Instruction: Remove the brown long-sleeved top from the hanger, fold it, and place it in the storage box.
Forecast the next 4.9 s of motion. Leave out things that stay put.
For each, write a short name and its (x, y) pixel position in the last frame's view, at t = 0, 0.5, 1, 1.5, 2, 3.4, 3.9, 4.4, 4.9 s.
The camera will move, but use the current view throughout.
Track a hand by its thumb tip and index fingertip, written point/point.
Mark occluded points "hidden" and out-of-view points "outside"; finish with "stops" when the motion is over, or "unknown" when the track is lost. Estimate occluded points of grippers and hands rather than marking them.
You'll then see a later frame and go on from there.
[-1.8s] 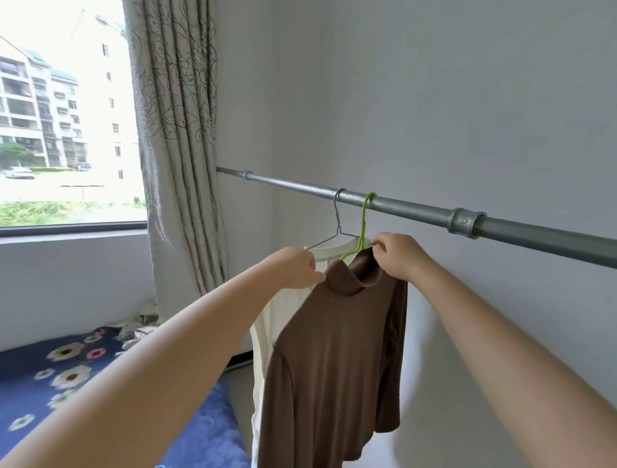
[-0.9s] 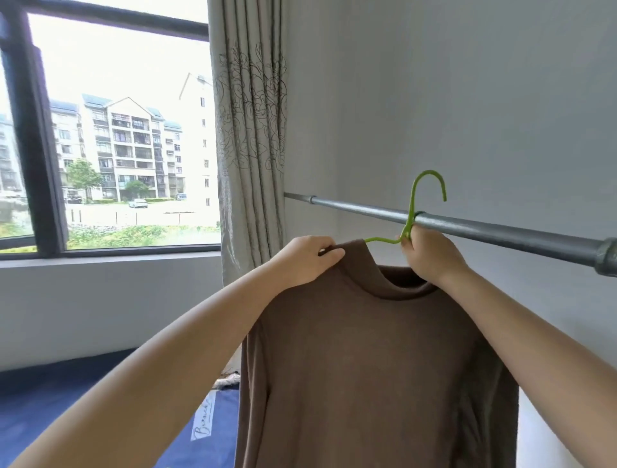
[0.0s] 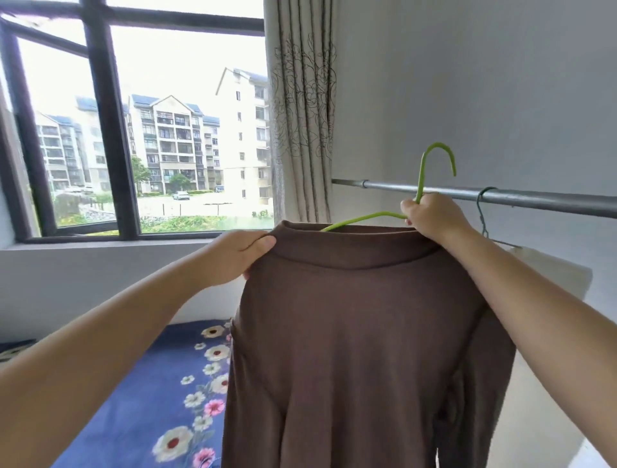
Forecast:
brown long-sleeved top: (357, 352) (333, 345) (302, 370) (212, 382) (184, 403) (22, 438) outside outside outside
lime green hanger: (410, 222) (401, 256) (362, 231) (326, 236) (328, 419) hidden hidden outside outside
left hand: (273, 229)/(278, 250) (249, 217)/(270, 225) (246, 237)/(262, 246) (169, 236)/(172, 243) (160, 298)/(176, 310) outside outside outside outside
right hand: (406, 197)/(410, 222) (322, 249)/(342, 258) (404, 201)/(396, 213) (373, 203)/(361, 205) (314, 329)/(306, 344) (122, 250)/(142, 275) outside outside outside

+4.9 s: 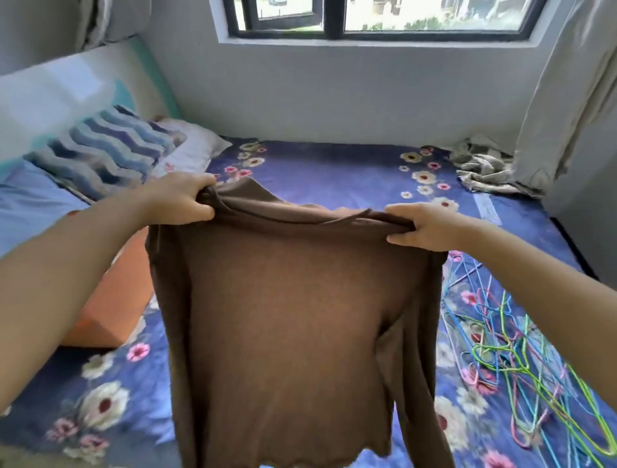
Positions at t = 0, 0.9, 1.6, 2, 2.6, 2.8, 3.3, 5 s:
brown long-sleeved top: (294, 333) (300, 278) (308, 292) (306, 304) (298, 311) (292, 322) (290, 316) (284, 290)
left hand: (220, 207)/(208, 199) (270, 230)/(275, 227) (292, 247)/(288, 245) (288, 245)/(282, 247) (266, 280)/(261, 279) (255, 296)/(253, 304) (220, 265)/(218, 274) (217, 284)/(218, 280)
right hand: (387, 235)/(380, 225) (353, 231)/(340, 220) (331, 248)/(330, 249) (333, 245)/(335, 242) (327, 283)/(323, 271) (286, 297)/(290, 286) (277, 309)/(284, 297) (274, 257)/(274, 252)

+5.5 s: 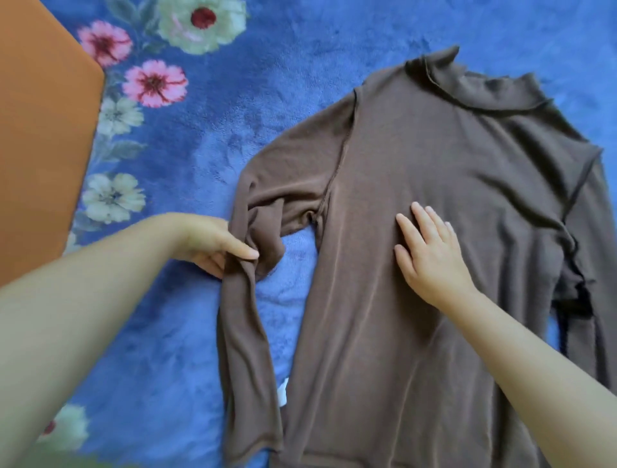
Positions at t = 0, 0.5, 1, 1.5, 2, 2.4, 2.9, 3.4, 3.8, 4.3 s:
brown long-sleeved top: (424, 270) (437, 296) (436, 297) (450, 279) (426, 278) (430, 260) (430, 256) (422, 264) (424, 271) (459, 287)
left hand: (272, 269)/(257, 266) (380, 95)/(415, 134) (374, 225)/(359, 192) (298, 210)/(313, 212) (318, 134)/(320, 117) (300, 111)/(304, 120) (340, 224)/(337, 195) (290, 194)/(289, 198) (416, 249)/(408, 234) (485, 283)/(509, 233)
right hand: (394, 247)/(399, 228) (503, 281)/(494, 261) (487, 276)/(506, 264) (609, 281)/(594, 275) (536, 253)/(526, 232) (575, 215)/(550, 219) (553, 202)/(570, 190) (507, 230)/(517, 204) (598, 386)/outside outside

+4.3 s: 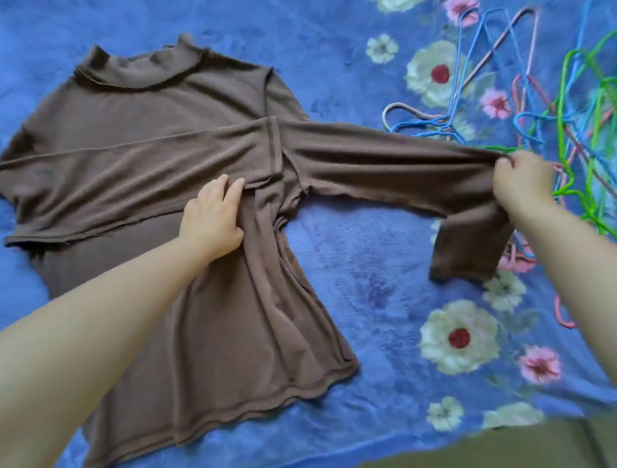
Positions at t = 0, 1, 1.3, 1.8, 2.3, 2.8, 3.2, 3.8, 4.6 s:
brown long-sleeved top: (188, 241) (193, 232) (171, 237) (188, 234) (174, 229) (167, 225) (175, 228) (177, 225) (180, 217)
left hand: (238, 224)/(237, 173) (205, 186)/(210, 167) (83, 223)/(89, 209) (111, 136)/(106, 155) (55, 141)/(42, 113) (41, 170)/(30, 123) (33, 195)/outside (76, 164)/(76, 176) (175, 133)/(177, 130)
right hand: (501, 152)/(505, 167) (411, 31)/(406, 59) (195, 91)/(175, 82) (265, 167)/(266, 138) (284, 171)/(289, 151) (291, 168)/(292, 168) (274, 190)/(292, 194) (285, 87)/(276, 99) (291, 191)/(303, 181)

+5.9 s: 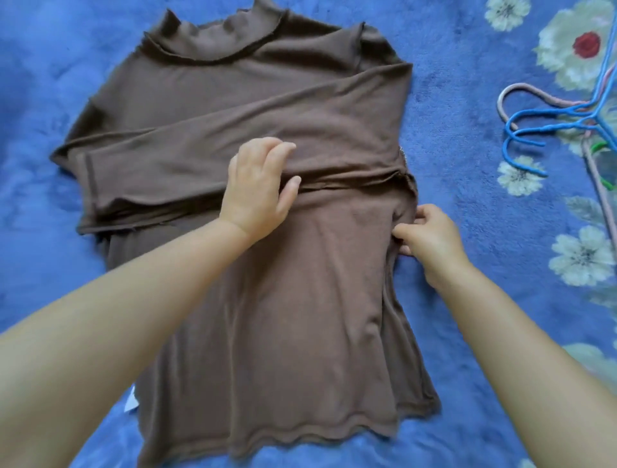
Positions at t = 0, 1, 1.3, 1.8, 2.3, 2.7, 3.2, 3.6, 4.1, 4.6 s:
brown long-sleeved top: (265, 232) (259, 257) (261, 264) (263, 268) (239, 293) (243, 289) (241, 300) (233, 307) (248, 292) (240, 301)
left hand: (295, 177)/(287, 148) (315, 387)/(312, 327) (283, 459)/(290, 383) (204, 459)/(215, 429) outside/(143, 456) (169, 455)/(168, 433) (141, 441)/(132, 463) outside (156, 465)/(174, 441) outside
right hand: (392, 230)/(395, 220) (439, 370)/(434, 379) (489, 384)/(485, 382) (430, 454)/(399, 381) (432, 402)/(429, 392) (432, 419)/(428, 407) (455, 410)/(439, 406) (456, 429)/(442, 425) (457, 428)/(458, 419) (454, 412)/(434, 375)

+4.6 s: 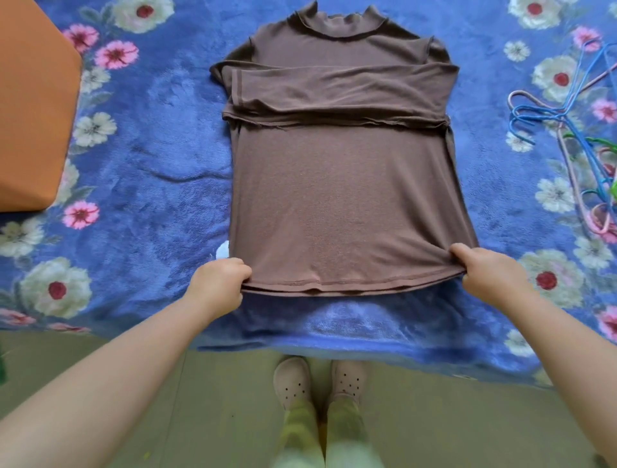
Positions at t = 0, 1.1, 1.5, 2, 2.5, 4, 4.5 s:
brown long-sleeved top: (342, 159) (353, 196) (335, 188) (311, 177) (309, 180) (358, 156) (350, 166)
left hand: (227, 287)/(237, 284) (218, 200)/(226, 206) (220, 201)/(212, 205) (225, 214)/(220, 209) (220, 217)/(210, 215) (229, 125)/(229, 124) (272, 92)/(268, 106)
right hand: (469, 271)/(455, 254) (476, 185)/(469, 192) (265, 132)/(269, 137) (201, 128)/(192, 133) (209, 120)/(205, 123) (506, 142)/(493, 144) (437, 105)/(437, 105)

